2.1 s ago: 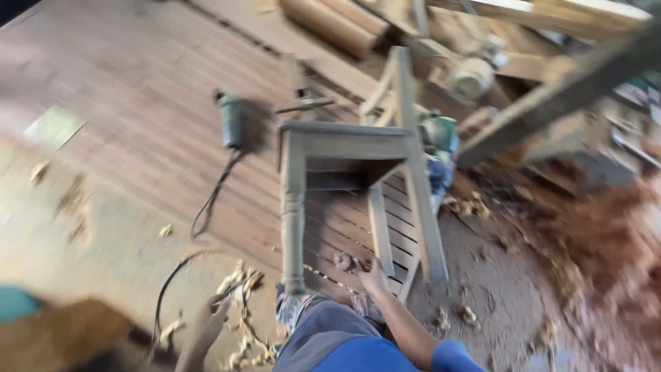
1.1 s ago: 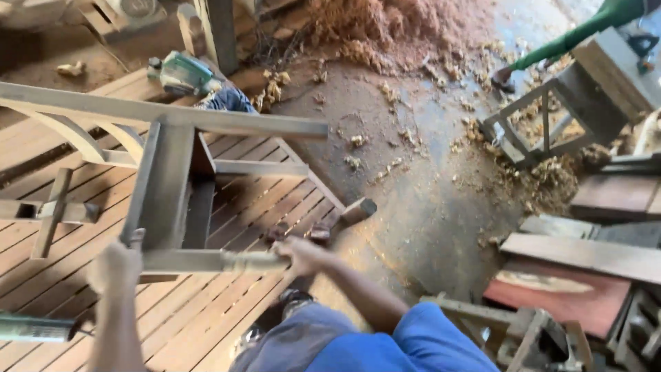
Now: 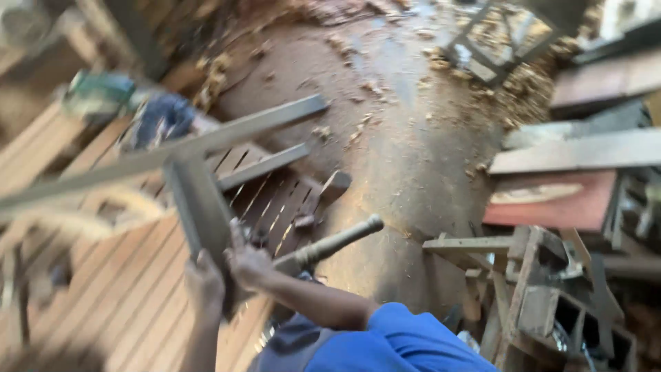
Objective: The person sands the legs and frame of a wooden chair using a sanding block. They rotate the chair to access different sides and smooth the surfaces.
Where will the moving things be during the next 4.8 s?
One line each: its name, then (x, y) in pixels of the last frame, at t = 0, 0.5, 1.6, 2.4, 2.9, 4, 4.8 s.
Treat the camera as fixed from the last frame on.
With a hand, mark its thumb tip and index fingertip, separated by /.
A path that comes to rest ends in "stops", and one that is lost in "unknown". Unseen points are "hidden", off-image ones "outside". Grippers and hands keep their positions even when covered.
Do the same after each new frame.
wooden chair: (201, 212) (205, 200) (196, 215) (174, 210) stops
dark red folded sandpaper: hidden hidden hidden (208, 196) (214, 230) (216, 232) (225, 223)
left hand: (199, 252)/(199, 261) (220, 231)/(197, 239) (187, 240)/(184, 237) (183, 197)/(186, 203) (212, 220)/(207, 212) (215, 223)/(207, 228) (222, 223)/(224, 219)
right hand: (227, 250)/(233, 220) (225, 226)/(234, 211) (223, 265)/(230, 235) (213, 194)/(226, 180) (219, 234)/(215, 208) (223, 214)/(227, 215) (225, 214)/(228, 212)

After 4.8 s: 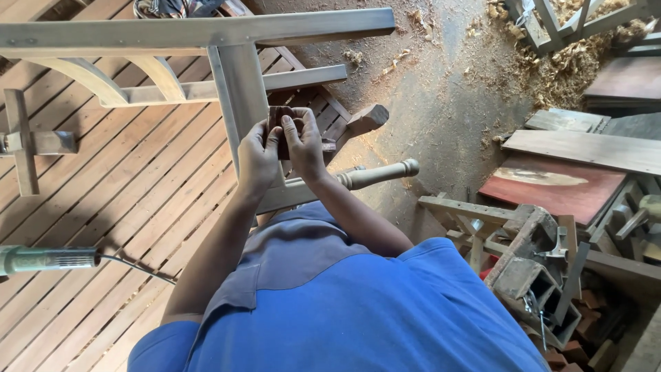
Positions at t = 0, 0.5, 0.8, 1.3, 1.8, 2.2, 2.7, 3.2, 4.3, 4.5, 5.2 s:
wooden chair: (243, 103) (243, 103) (243, 103) (249, 104) (295, 127) (334, 137) (342, 113) (318, 106) (290, 77) (285, 76) (261, 90)
dark red folded sandpaper: (280, 124) (275, 173) (352, 164) (314, 183) (379, 200) (482, 205) (508, 142) (497, 52) (290, 29) (328, 12) (280, 20)
left hand: (277, 124)/(277, 120) (282, 148)/(248, 115) (294, 147)/(267, 104) (318, 205)/(296, 182) (357, 173)/(343, 166) (398, 164)/(381, 180) (405, 152)/(384, 172) (364, 155)/(349, 177) (335, 164)/(337, 186) (330, 163)/(335, 183) (350, 162)/(346, 178)
right hand: (285, 115)/(286, 114) (275, 151)/(285, 153) (354, 158)/(356, 150) (319, 189)/(317, 179) (385, 202)/(385, 204) (480, 202)/(475, 206) (506, 138)/(506, 143) (494, 55)/(503, 56) (290, 31)/(263, 18) (314, 17)/(294, 15) (278, 24)/(265, 23)

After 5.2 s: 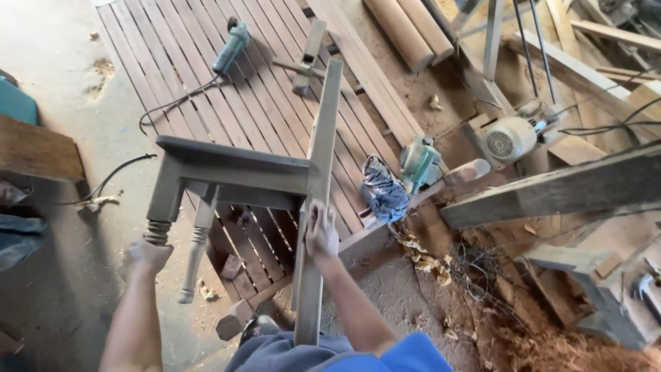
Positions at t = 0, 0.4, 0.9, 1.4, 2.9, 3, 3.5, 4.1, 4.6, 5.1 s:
wooden chair: (258, 181) (262, 183) (255, 182) (258, 185) (244, 185) (243, 185) (234, 190) (263, 196) (251, 189) (241, 186)
dark red folded sandpaper: (313, 219) (304, 243) (301, 261) (306, 243) (307, 214) (296, 249) outside outside (359, 369) (308, 227)
left hand: (168, 251)/(155, 246) (171, 250)/(159, 247) (168, 247)/(156, 247) (168, 250)/(158, 242) (163, 247)/(142, 241) (162, 245)/(136, 234) (187, 249)/(163, 219) (344, 263)/(343, 232) outside/(284, 368) (201, 169)/(196, 158)
right hand: (309, 215)/(313, 206) (295, 234)/(325, 211) (295, 254)/(322, 227) (303, 229)/(319, 206) (297, 210)/(327, 202) (284, 242)/(320, 231) outside/(300, 368) outside (349, 365)/(355, 357) (304, 220)/(318, 222)

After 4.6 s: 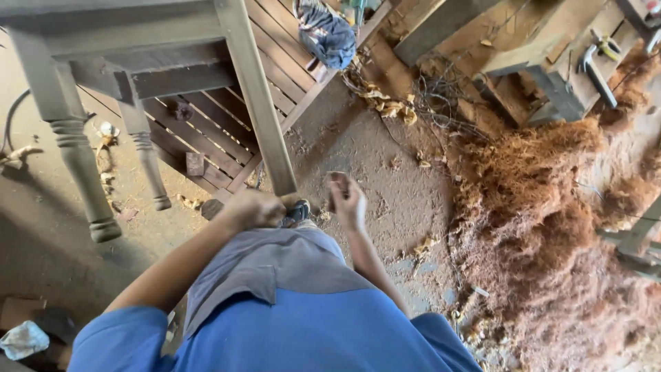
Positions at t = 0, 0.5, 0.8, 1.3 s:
wooden chair: (155, 41) (142, 42) (160, 32) (164, 20)
dark red folded sandpaper: (339, 187) (244, 71) (252, 110) (252, 92)
left hand: (278, 217)/(276, 214) (77, 30)/(61, 16) outside outside
right hand: (328, 186)/(333, 180) (236, 63)/(253, 64) (244, 91)/(263, 99) (238, 78)/(255, 81)

